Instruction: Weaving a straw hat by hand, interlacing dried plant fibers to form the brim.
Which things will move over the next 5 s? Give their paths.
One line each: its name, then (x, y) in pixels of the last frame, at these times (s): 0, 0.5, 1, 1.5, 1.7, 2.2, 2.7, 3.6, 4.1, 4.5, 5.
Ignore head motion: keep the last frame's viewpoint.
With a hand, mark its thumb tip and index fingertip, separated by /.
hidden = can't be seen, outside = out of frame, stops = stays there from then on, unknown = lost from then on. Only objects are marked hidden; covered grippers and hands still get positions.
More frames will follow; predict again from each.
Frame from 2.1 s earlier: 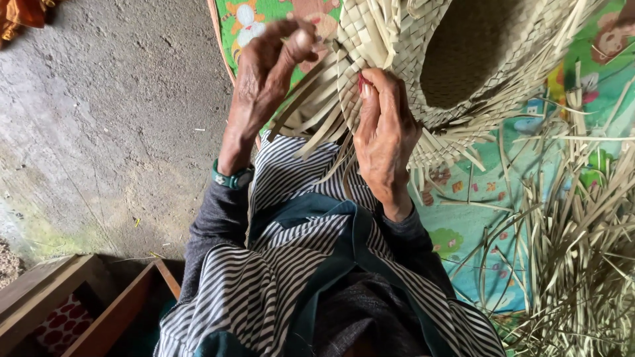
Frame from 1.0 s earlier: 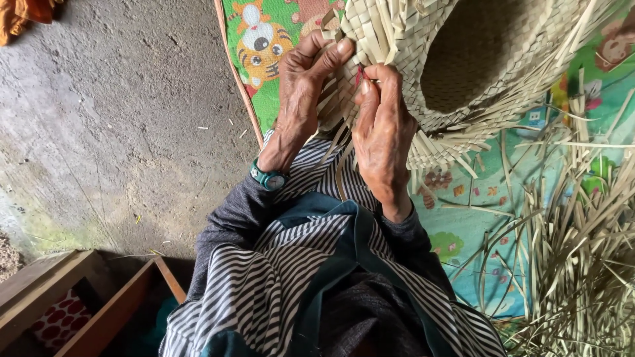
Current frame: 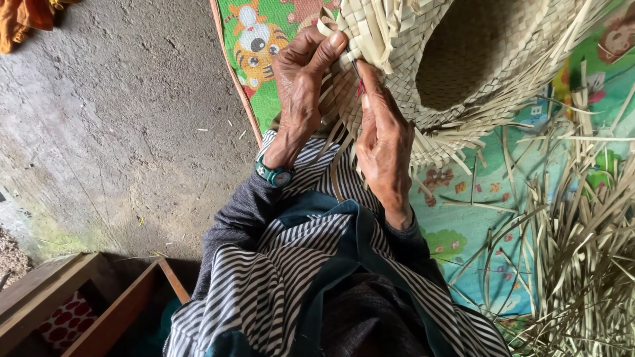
small red-handled metal weaving tool: (360, 83) (365, 91) (371, 98) (375, 101) (378, 97) (375, 100) (376, 102) (377, 110) (376, 111) (378, 117) (380, 121)
left hand: (339, 42)/(336, 51) (345, 45)/(344, 41) (351, 44)/(353, 44) (362, 62)/(358, 57) (365, 61)/(361, 61) (359, 51)/(357, 46) (351, 51)/(353, 42) (348, 41)/(343, 57) (347, 40)/(347, 39) (342, 38)/(341, 27) (343, 38)/(333, 43)
right hand: (364, 104)/(364, 66) (374, 120)/(370, 77) (386, 131)/(374, 78) (384, 122)/(374, 71) (378, 111)/(381, 77) (376, 121)/(376, 90) (381, 126)/(380, 89) (379, 129)/(375, 91) (381, 137)/(374, 91) (383, 143)/(380, 103) (389, 150)/(382, 107)

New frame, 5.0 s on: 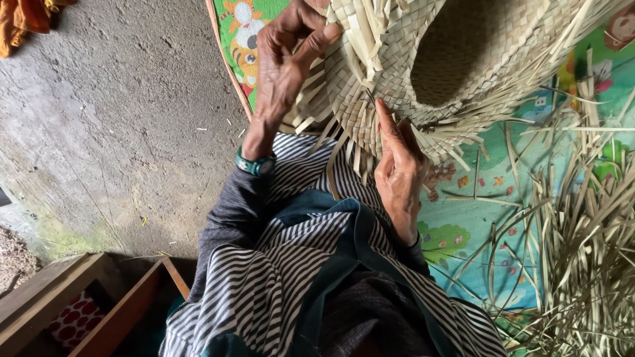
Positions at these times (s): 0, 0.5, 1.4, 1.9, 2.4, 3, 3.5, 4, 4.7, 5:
woven straw hat: (439, 62) (437, 61) (451, 62) (433, 56) (415, 47) (436, 60) (486, 43) (472, 41) (473, 55) (474, 49)
small red-handled metal weaving tool: (378, 118) (380, 121) (378, 122) (508, 153) (498, 131) (500, 141) (553, 140) (535, 144) (391, 79) (384, 82)
left hand: (336, 35)/(326, 40) (333, 39)/(333, 52) (362, 64)/(323, 77) (324, 49)/(310, 56) (312, 68)/(294, 70) (378, 73)/(388, 61) (378, 29)/(367, 36) (367, 57)/(344, 72) (350, 41)/(336, 75) (349, 58)/(340, 79)
right hand: (388, 148)/(379, 104) (391, 150)/(382, 105) (383, 123)/(376, 111) (511, 153)/(511, 145) (496, 130)/(502, 123) (489, 132)/(501, 127) (549, 144)/(562, 131) (538, 146)/(533, 133) (391, 81)/(389, 58) (387, 91)/(382, 66)

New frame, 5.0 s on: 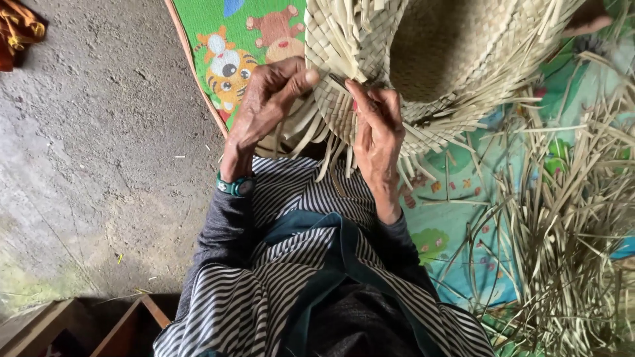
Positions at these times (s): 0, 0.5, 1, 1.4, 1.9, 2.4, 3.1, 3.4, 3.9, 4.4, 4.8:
small red-handled metal weaving tool: (352, 97) (355, 105) (353, 101) (350, 101) (354, 108) (354, 106) (354, 105) (354, 105) (353, 103) (362, 114) (350, 97)
left hand: (316, 78)/(310, 98) (314, 83)/(309, 102) (314, 84)/(309, 108) (327, 97)/(338, 85) (331, 103)/(326, 105) (332, 100)/(343, 90) (315, 97)/(289, 110) (317, 95)/(304, 112) (318, 96)/(333, 96) (323, 100)/(325, 107) (320, 94)/(298, 109)
right hand: (356, 105)/(348, 83) (373, 124)/(357, 106) (373, 126)/(354, 101) (371, 126)/(352, 102) (374, 126)/(359, 110) (371, 122)/(357, 105) (367, 118)/(355, 105) (367, 114)/(355, 103) (368, 112)/(350, 101) (363, 114)/(355, 101) (375, 110)/(354, 97)

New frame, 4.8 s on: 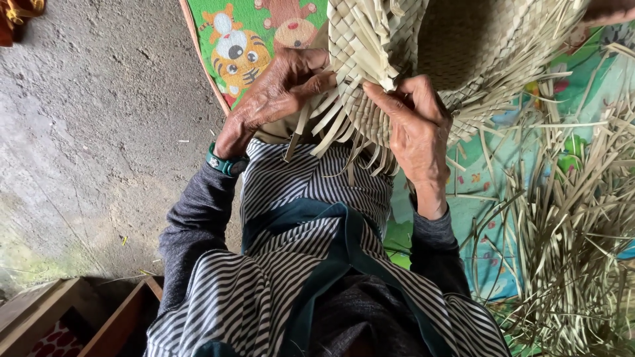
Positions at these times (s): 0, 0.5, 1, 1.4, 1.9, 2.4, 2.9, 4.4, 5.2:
small red-handled metal weaving tool: (362, 85) (371, 97) (362, 85) (364, 84) (377, 101) (363, 98) (363, 94) (366, 83) (350, 87)
left hand: (332, 80)/(309, 94) (335, 77)/(311, 93) (336, 78)/(316, 95) (340, 77)/(326, 96) (340, 79)/(331, 97) (314, 75)/(321, 37) (320, 83)/(320, 74) (317, 68)/(311, 36) (330, 54)/(336, 56)
right hand: (387, 101)/(366, 85) (375, 94)/(368, 84) (385, 102)/(363, 84) (397, 115)/(366, 86) (378, 96)/(372, 86) (370, 100)/(365, 88) (368, 96)/(368, 86) (368, 84)/(368, 67) (357, 95)/(349, 64)

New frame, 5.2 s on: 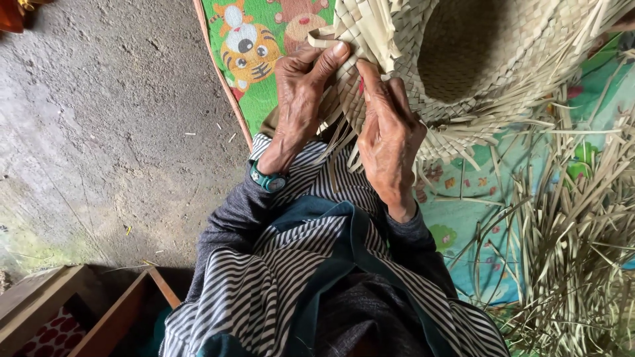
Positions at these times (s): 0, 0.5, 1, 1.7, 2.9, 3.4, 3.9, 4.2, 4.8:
small red-handled metal weaving tool: (361, 85) (357, 77) (365, 94) (376, 92) (366, 89) (368, 93) (368, 94) (379, 111) (375, 93)
left hand: (341, 51)/(347, 54) (338, 45)/(339, 56) (326, 38)/(329, 31) (328, 35)/(312, 66) (338, 74)/(323, 88) (345, 86)/(345, 82) (351, 89)/(339, 94) (346, 90)/(354, 73) (343, 83)/(351, 86)
right hand: (367, 94)/(361, 63) (374, 116)/(360, 71) (383, 134)/(370, 93) (394, 123)/(383, 92) (385, 120)/(372, 88) (389, 122)/(375, 92) (387, 111)/(374, 94) (384, 109)/(379, 95) (393, 109)/(378, 91)

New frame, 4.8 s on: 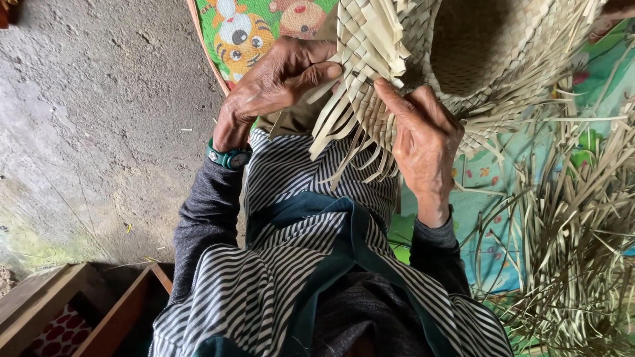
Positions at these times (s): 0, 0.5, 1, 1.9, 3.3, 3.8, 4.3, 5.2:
small red-handled metal weaving tool: (376, 84) (377, 86) (386, 106) (379, 97) (380, 92) (380, 89) (379, 86) (368, 83)
left hand: (341, 75)/(350, 78) (345, 77)/(357, 77) (350, 79)/(358, 84) (330, 69)/(338, 47) (343, 69)/(347, 59) (349, 62)/(352, 56) (356, 72)/(346, 57) (348, 92)/(334, 102)
right hand: (394, 101)/(379, 83) (396, 105)/(381, 83) (391, 107)/(387, 93) (384, 99)/(385, 92) (385, 95)/(385, 87) (385, 93)/(386, 85) (383, 89)/(386, 81) (374, 87)/(377, 70)

